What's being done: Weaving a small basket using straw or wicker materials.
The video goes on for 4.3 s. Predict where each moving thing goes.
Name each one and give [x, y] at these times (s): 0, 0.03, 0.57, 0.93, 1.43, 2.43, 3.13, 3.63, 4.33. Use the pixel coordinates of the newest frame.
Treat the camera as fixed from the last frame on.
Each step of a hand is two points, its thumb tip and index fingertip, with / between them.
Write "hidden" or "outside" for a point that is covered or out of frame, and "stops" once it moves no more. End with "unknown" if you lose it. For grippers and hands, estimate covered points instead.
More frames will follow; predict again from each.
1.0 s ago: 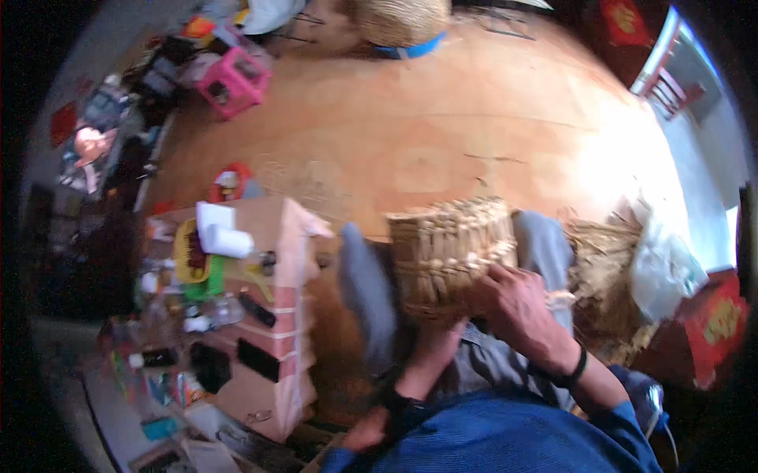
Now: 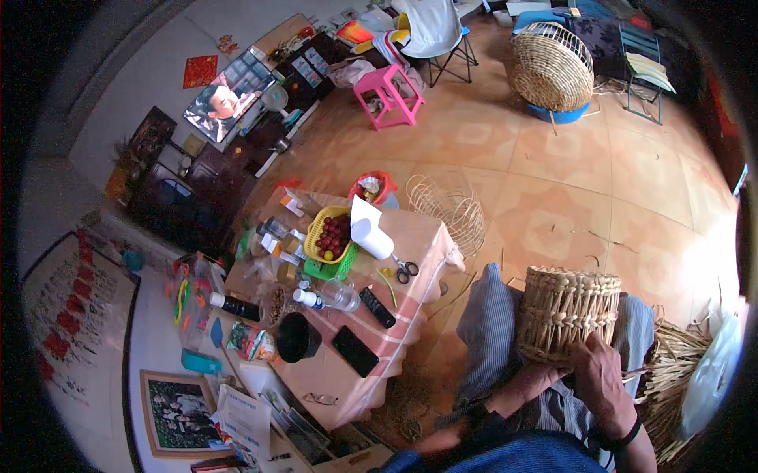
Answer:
straw weaving strands: [632, 374] [632, 374] [632, 376] [632, 377] [624, 380] [627, 382] [628, 386] [606, 364] [595, 372]
left hand: [558, 351]/[568, 338] [558, 352]/[568, 338] [563, 380]/[569, 362] [534, 338]/[558, 331] [542, 355]/[550, 340] [541, 367]/[543, 342] [544, 369]/[553, 344] [551, 355]/[553, 338] [554, 357]/[547, 333]
right hand: [578, 355]/[584, 348] [579, 355]/[584, 349] [573, 365]/[570, 345] [580, 364]/[582, 355] [567, 365]/[570, 359] [573, 358]/[580, 348] [571, 364]/[580, 354] [637, 368]/[637, 369] [633, 360]/[624, 368]

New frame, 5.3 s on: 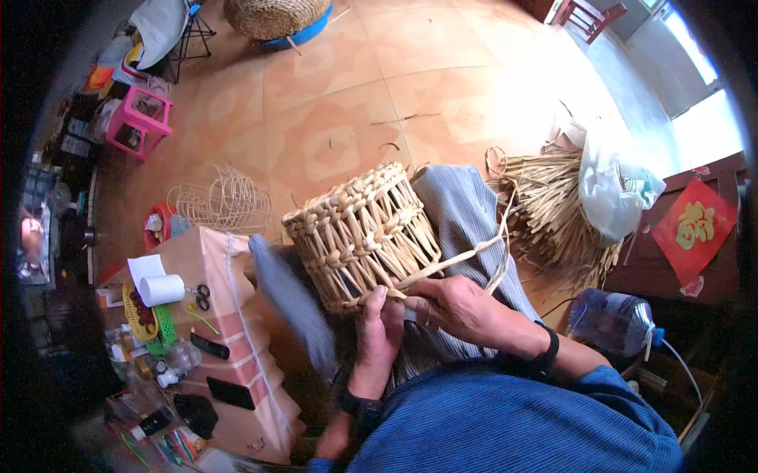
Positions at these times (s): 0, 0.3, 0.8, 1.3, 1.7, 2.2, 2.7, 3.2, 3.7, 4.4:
small woven straw basket: [361, 239] [359, 239] [358, 237] [369, 233] [373, 234] [373, 231] [371, 233] [368, 234] [372, 233] [381, 222]
straw weaving strands: [452, 261] [452, 263] [493, 227] [482, 243] [487, 238] [493, 244] hidden hidden hidden [471, 244]
left hand: [381, 293]/[384, 271] [381, 288]/[377, 265] [411, 277]/[388, 250] [415, 277]/[409, 262] [412, 282]/[409, 260] [414, 271]/[401, 246] [401, 277]/[414, 258] [407, 280]/[413, 258] [415, 279]/[417, 273] [394, 277]/[392, 267]
right hand: [408, 306]/[416, 301] [422, 307]/[419, 296] [424, 270]/[425, 260] [406, 274]/[404, 264] [419, 268]/[413, 253] [418, 258]/[420, 250] [430, 264]/[437, 255] [422, 270]/[428, 266] [422, 265]/[425, 260] [435, 414]/[406, 393]

